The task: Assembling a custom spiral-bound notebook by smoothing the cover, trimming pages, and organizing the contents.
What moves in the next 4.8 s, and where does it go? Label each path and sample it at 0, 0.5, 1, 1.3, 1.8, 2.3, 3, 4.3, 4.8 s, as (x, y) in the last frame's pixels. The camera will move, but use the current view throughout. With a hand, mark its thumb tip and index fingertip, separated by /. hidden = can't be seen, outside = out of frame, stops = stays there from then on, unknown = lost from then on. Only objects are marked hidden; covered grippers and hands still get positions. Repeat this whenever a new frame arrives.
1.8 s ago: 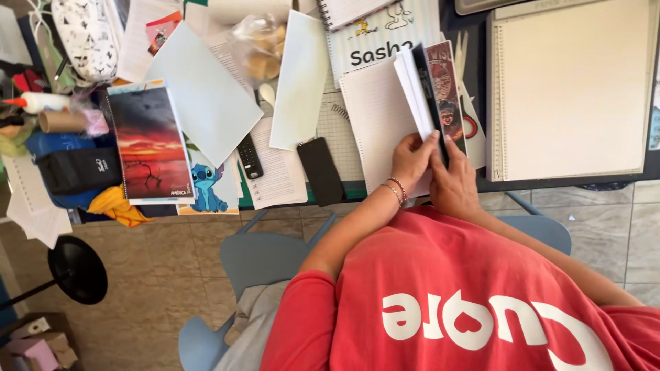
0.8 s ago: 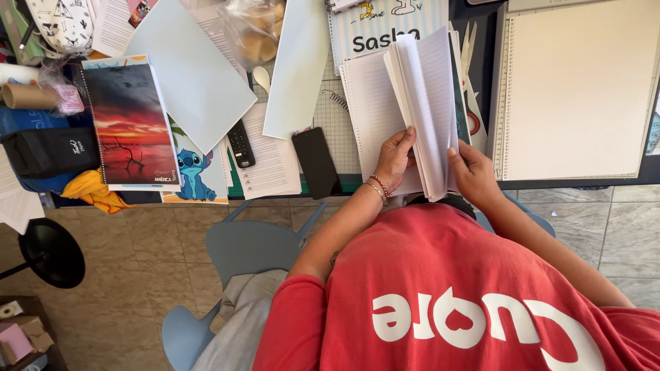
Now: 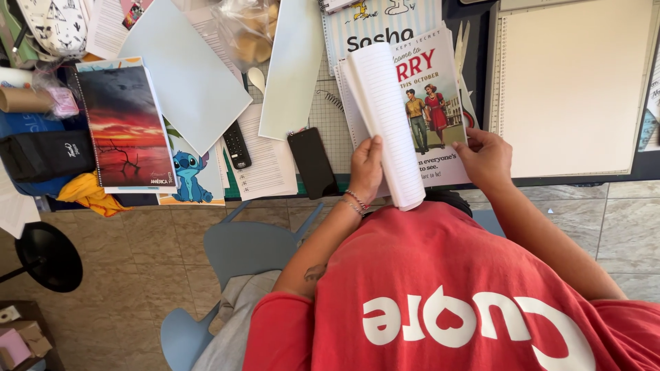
stack of lined notebook pages: (384, 124) (378, 126) (394, 121) (373, 128) (386, 123) (400, 120) (379, 123) (396, 125) (413, 120)
light Derry cover sheet with family illustration: (425, 108) (427, 107) (414, 123) (418, 110) (431, 114) (430, 114) (428, 115) (578, 91) (581, 105)
left hand: (378, 137)/(388, 144) (364, 140)/(369, 138) (354, 147)/(361, 131) (359, 145)/(348, 124) (380, 138)/(382, 136) (382, 141)/(383, 131) (382, 149)/(370, 126) (370, 151)/(353, 124) (398, 155)/(399, 132)
right hand: (453, 146)/(464, 130) (457, 144)/(465, 129) (442, 158)/(437, 143) (450, 152)/(456, 130) (455, 157)/(449, 137) (444, 157)/(446, 139) (453, 161)/(456, 136) (610, 124)/(654, 107) (462, 177)/(480, 145)

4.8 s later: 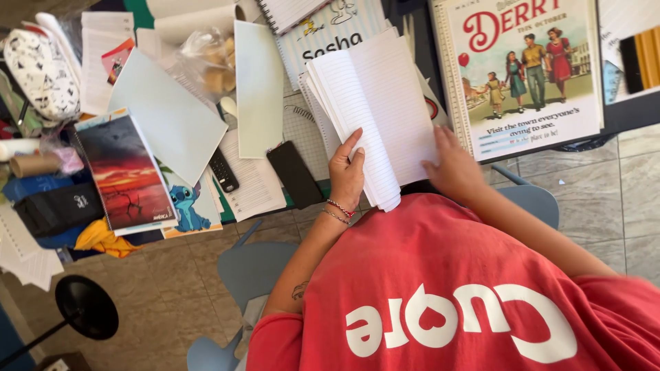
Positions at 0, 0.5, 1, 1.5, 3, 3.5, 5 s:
stack of lined notebook pages: (369, 115) (366, 124) (364, 120) (363, 122) (330, 132) (336, 135) (372, 111)
dark IT Welcome to Derry cover sheet: hidden hidden hidden hidden (379, 109) (382, 107) (520, 58)
left hand: (361, 152)/(357, 130) (377, 153)/(375, 132) (386, 140)/(374, 128) (373, 139)/(367, 131) (338, 146)/(333, 138) (342, 145)/(338, 137) (488, 110)/(460, 78)
right hand: (430, 161)/(440, 127) (419, 159)/(424, 135) (387, 175)/(383, 154) (384, 167)/(394, 137) (418, 135)/(425, 128) (425, 132)/(427, 126) (582, 91)/(605, 70)

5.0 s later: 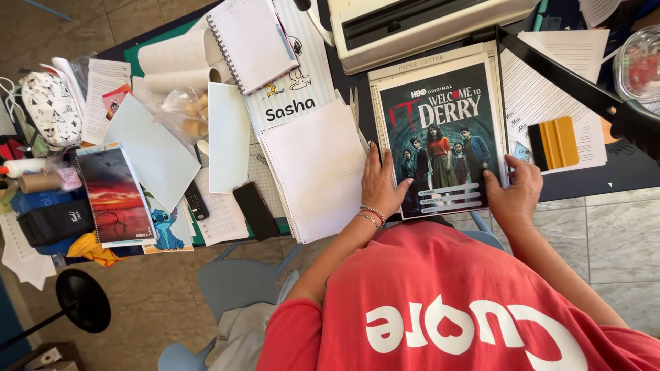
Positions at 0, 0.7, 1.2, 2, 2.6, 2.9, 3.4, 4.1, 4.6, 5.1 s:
stack of lined notebook pages: (315, 170) (315, 170) (320, 176) (315, 177) (306, 182) (306, 173) (326, 175) (335, 164) stops
dark IT Welcome to Derry cover sheet: (438, 139) (451, 148) (475, 149) (468, 169) (436, 214) (452, 233) (488, 222) (409, 228) (627, 319) outside
left hand: (411, 180)/(390, 151) (416, 186)/(398, 149) (316, 190)/(291, 181) (268, 202)/(267, 197) (259, 207)/(263, 201) (261, 195)/(262, 196) (285, 195)/(271, 181) (372, 229)/(365, 215) (606, 309)/(620, 312) outside
right hand: (488, 173)/(506, 158) (492, 167)/(509, 161) (515, 164)/(527, 158) (513, 198)/(527, 196) (471, 258)/(483, 258) (486, 279)/(499, 279) (532, 282)/(547, 279) (551, 251)/(556, 236) outside outside

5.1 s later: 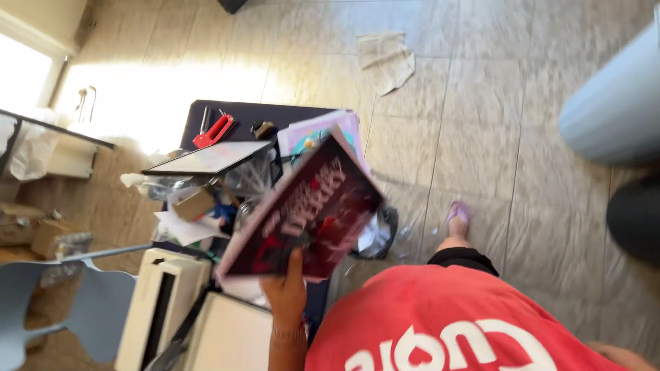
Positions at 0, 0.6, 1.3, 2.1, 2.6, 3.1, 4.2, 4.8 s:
light Derry cover sheet with family illustration: hidden hidden hidden (133, 33) (102, 135) (187, 190) (172, 221) (154, 334)
dark IT Welcome to Derry cover sheet: (304, 211) outside outside hidden hidden outside (102, 320) (100, 311)
left hand: (298, 247)/(297, 248) outside outside outside (79, 97)/(79, 96) (100, 103)/(106, 110) (76, 198)/(92, 202) (74, 335)/(96, 339)
right hand: (583, 311)/(581, 311) outside outside unknown

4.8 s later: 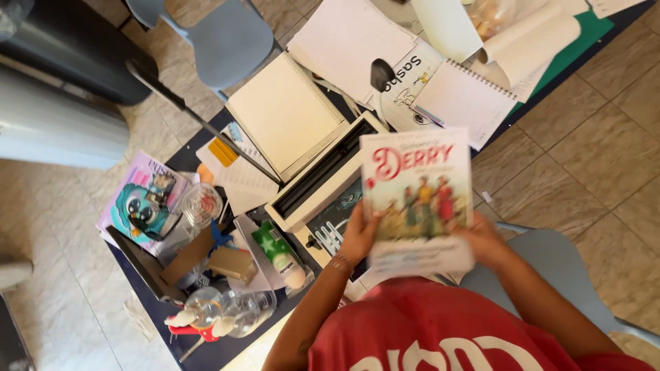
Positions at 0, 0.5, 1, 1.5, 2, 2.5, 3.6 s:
light Derry cover sheet with family illustration: (418, 201) (466, 105) stops
dark IT Welcome to Derry cover sheet: (340, 222) (368, 213) (369, 214) (379, 213) (379, 215) (385, 216) (376, 218)
left hand: (383, 217)/(376, 202) (375, 261)/(351, 228) (374, 258)/(348, 228) (316, 248)/(297, 237) (319, 248)/(304, 236) stops
right hand: (448, 225)/(449, 213) (494, 136)/(515, 133) (423, 219)/(431, 221) (429, 225)/(432, 219) (427, 226)/(431, 221) (433, 227)/(435, 222) (425, 229)/(429, 225)

